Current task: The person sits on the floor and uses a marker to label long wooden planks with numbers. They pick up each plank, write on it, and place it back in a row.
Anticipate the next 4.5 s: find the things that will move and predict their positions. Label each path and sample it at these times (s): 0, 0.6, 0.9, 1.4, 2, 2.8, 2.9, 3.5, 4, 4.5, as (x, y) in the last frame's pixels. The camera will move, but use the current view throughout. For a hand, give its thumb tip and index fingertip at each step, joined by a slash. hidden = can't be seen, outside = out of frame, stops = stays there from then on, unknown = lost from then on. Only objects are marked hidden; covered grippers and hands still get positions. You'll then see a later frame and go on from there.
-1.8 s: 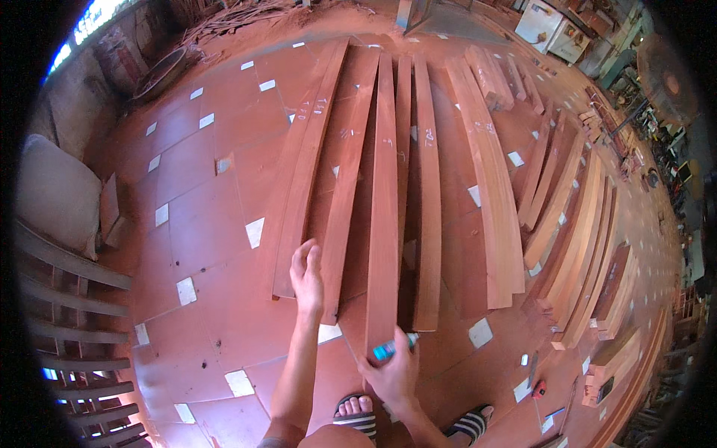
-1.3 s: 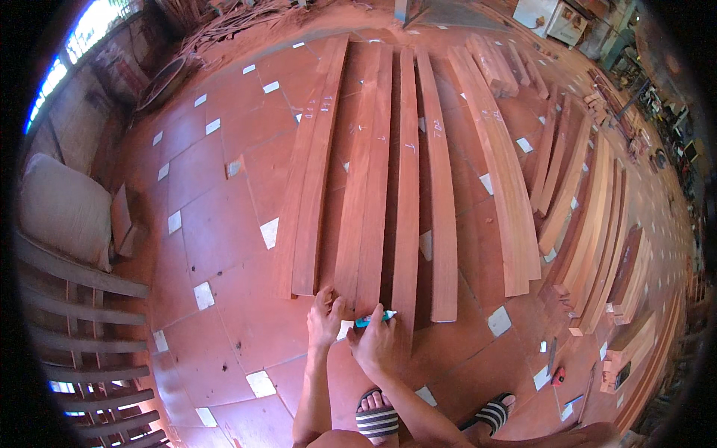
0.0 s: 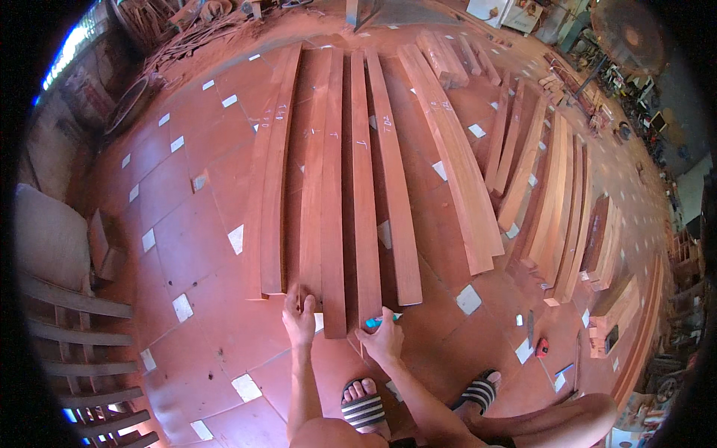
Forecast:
blue marker with white tip: (379, 321) (442, 403) (441, 422) (452, 427) (481, 391) (434, 297) (431, 297) (450, 304) (437, 303) (430, 307)
long reddish plank marked T 02: (364, 185) (398, 224) (411, 227) (451, 221) (437, 209) (423, 184) (425, 183) (431, 202) (430, 185) (430, 186)
long reddish plank marked T D2: (394, 174) (394, 174) (394, 174) (394, 174) (394, 174) (412, 180) (419, 179) (432, 200) (426, 182) (420, 180)
left hand: (312, 297)/(299, 282) (388, 231)/(394, 241) (392, 237)/(400, 245) (423, 241)/(425, 254) (432, 264)/(402, 251) (407, 315)/(383, 290) (406, 324)/(386, 295) (412, 333)/(388, 295) (412, 324)/(389, 297) (401, 322)/(380, 293)
right hand: (358, 331)/(388, 310) (421, 411)/(430, 386) (419, 425)/(432, 405) (429, 430)/(444, 409) (455, 395)/(476, 370) (412, 296)/(440, 280) (409, 295)/(438, 280) (432, 299)/(441, 296) (420, 302)/(436, 295) (408, 322)/(435, 294)

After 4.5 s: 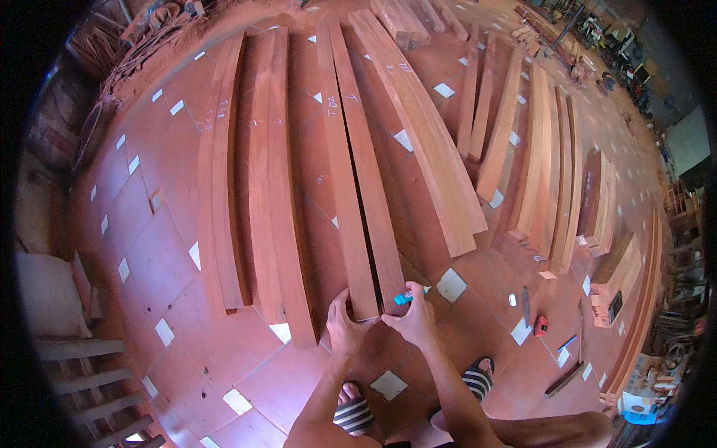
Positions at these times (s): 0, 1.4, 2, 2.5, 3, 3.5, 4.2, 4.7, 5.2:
blue marker with white tip: (406, 298) (427, 298) (427, 298) (415, 298) (403, 298) (406, 299) (413, 303) (402, 271) (428, 256)
long reddish plank marked T 02: (370, 168) (380, 165) (384, 175) (390, 180) (399, 165) (389, 166) (370, 167) (365, 163) (380, 166)
long reddish plank marked T D2: (344, 168) (334, 168) (340, 179) (344, 183) (339, 171) (329, 171) (335, 174) (333, 172) (362, 177)
left hand: (376, 317)/(347, 290) (377, 318)/(344, 289) (374, 317)/(344, 289) (375, 319)/(345, 289) (377, 319)/(348, 289) (378, 319)/(347, 290) (380, 321)/(355, 290) (381, 322)/(355, 292) (359, 305)/(342, 276)
right hand: (382, 317)/(409, 282) (407, 301)/(410, 282) (404, 294)/(410, 281) (430, 278)/(414, 277) (442, 281)/(408, 286) (440, 281)/(416, 283) (380, 301)/(414, 287) (364, 278)/(408, 253) (383, 275)/(422, 245)

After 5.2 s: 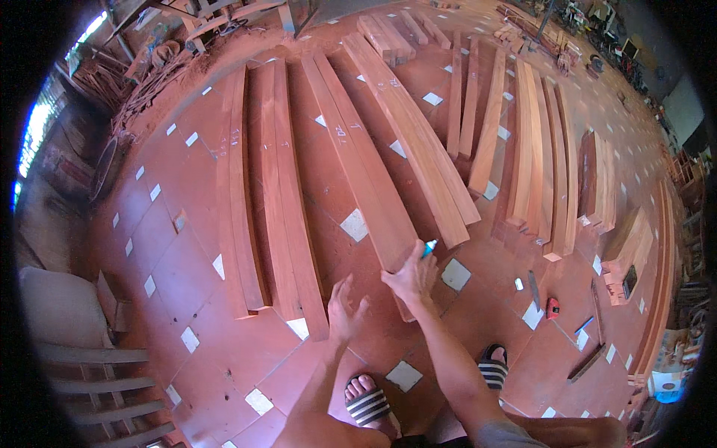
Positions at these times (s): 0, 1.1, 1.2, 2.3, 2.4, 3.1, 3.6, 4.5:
blue marker with white tip: (427, 250) (525, 361) (525, 361) (492, 304) (492, 305) (493, 305) (497, 311) (562, 374)
long reddish plank marked T 02: (373, 174) (422, 232) (422, 230) (451, 279) (451, 279) (453, 278) (453, 280) (429, 248)
long reddish plank marked T D2: (353, 181) (408, 246) (408, 245) (434, 294) (434, 295) (435, 294) (435, 294) (411, 261)
left hand: (367, 301)/(350, 275) (386, 246)/(424, 210) (384, 242)/(421, 207) (426, 286)/(456, 253) (426, 286)/(456, 253) (427, 286)/(457, 253) (428, 288)/(456, 253) (435, 310)/(462, 268)
right hand: (387, 272)/(420, 240) (499, 387)/(522, 352) (498, 387)/(522, 352) (486, 296)/(487, 301) (486, 296)/(487, 302) (487, 297)/(489, 303) (492, 302)/(492, 310) (533, 404)/(556, 369)

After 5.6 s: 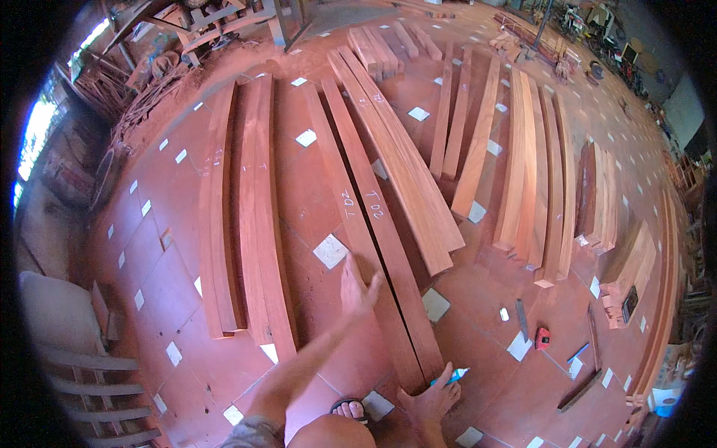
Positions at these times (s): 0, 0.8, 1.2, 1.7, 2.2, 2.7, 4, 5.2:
blue marker with white tip: (453, 376) (428, 305) (428, 308) (485, 289) (410, 303) (407, 301) (439, 249) (417, 243)
long reddish plank marked T 02: (381, 224) (375, 191) (375, 187) (362, 183) (374, 172) (374, 182) (345, 133) (345, 133)
long reddish plank marked T D2: (358, 230) (354, 195) (356, 192) (344, 189) (354, 178) (354, 187) (326, 136) (326, 136)
long light orange labelled plank: (397, 168) (397, 168) (397, 168) (397, 168) (397, 168) (397, 168) (389, 144) (363, 111)
long light orange labelled plank: (412, 159) (412, 159) (412, 159) (412, 159) (412, 159) (412, 159) (404, 141) (378, 106)
left hand: (379, 271)/(349, 250) (382, 243)/(356, 216) (414, 340)/(393, 299) (393, 316)/(385, 267) (376, 341)/(367, 296) (371, 326)/(364, 293) (421, 281)/(418, 242) (302, 258)/(264, 239)
right hand: (404, 392)/(452, 367) (386, 328)/(416, 297) (425, 334)/(418, 308) (487, 327)/(469, 293) (411, 340)/(397, 303) (406, 338)/(396, 296) (440, 280)/(428, 247) (403, 253)/(407, 232)

